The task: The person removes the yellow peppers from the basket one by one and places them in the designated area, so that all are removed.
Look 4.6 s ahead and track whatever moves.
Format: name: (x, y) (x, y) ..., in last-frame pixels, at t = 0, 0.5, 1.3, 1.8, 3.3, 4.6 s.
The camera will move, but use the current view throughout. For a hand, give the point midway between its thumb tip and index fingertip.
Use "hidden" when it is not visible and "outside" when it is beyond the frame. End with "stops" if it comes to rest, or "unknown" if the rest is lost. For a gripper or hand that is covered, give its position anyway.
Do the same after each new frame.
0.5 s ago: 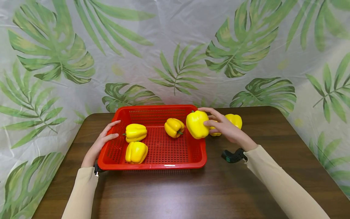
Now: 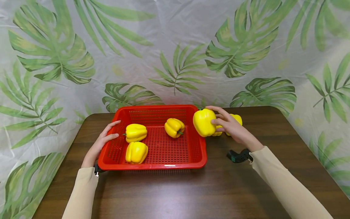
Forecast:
yellow bell pepper: (205, 122) (212, 122) (222, 122) (230, 122) (250, 121) (252, 126)
right hand: (210, 114) (217, 114) (227, 114) (236, 114) (258, 114) (259, 119)

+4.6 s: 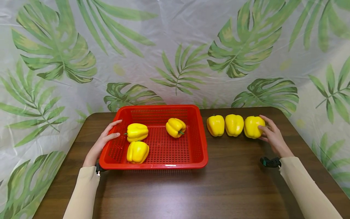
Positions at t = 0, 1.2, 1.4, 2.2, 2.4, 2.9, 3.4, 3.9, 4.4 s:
right hand: (261, 119) (263, 118) (264, 117) (254, 116) (246, 115) (225, 116) (214, 116) (208, 112) (199, 110)

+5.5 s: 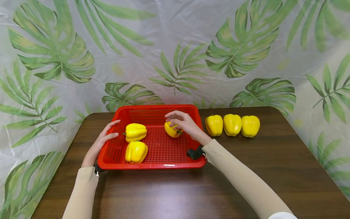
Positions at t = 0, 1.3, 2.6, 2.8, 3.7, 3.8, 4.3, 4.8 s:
right hand: (170, 118) (145, 142) (139, 147) stops

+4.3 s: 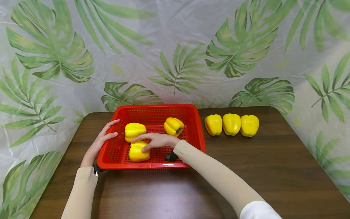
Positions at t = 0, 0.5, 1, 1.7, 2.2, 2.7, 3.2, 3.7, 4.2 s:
yellow bell pepper: (139, 151) (140, 152) (139, 152) (142, 148) (148, 140) (155, 137) (164, 131) (174, 127) (181, 125)
right hand: (140, 146) (141, 146) (141, 148) (144, 144) (150, 135) (157, 131) (168, 125) (177, 121) (184, 118)

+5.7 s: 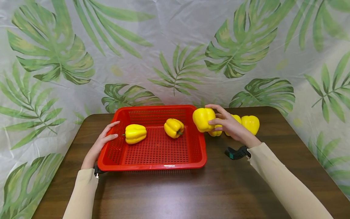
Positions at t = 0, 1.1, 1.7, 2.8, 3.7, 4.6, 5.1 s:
yellow bell pepper: (204, 120) (215, 126) (217, 132) (221, 145) stops
right hand: (209, 114) (220, 120) (222, 127) (225, 139) (226, 138) (230, 133) (227, 125)

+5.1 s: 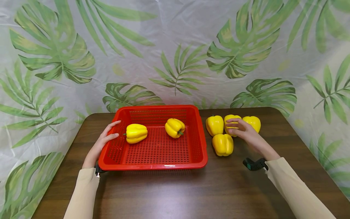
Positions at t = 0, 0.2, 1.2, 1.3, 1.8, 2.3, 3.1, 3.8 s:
right hand: (229, 126) (225, 124) (205, 120) (203, 119) (190, 119) (175, 122) (159, 126) (149, 128)

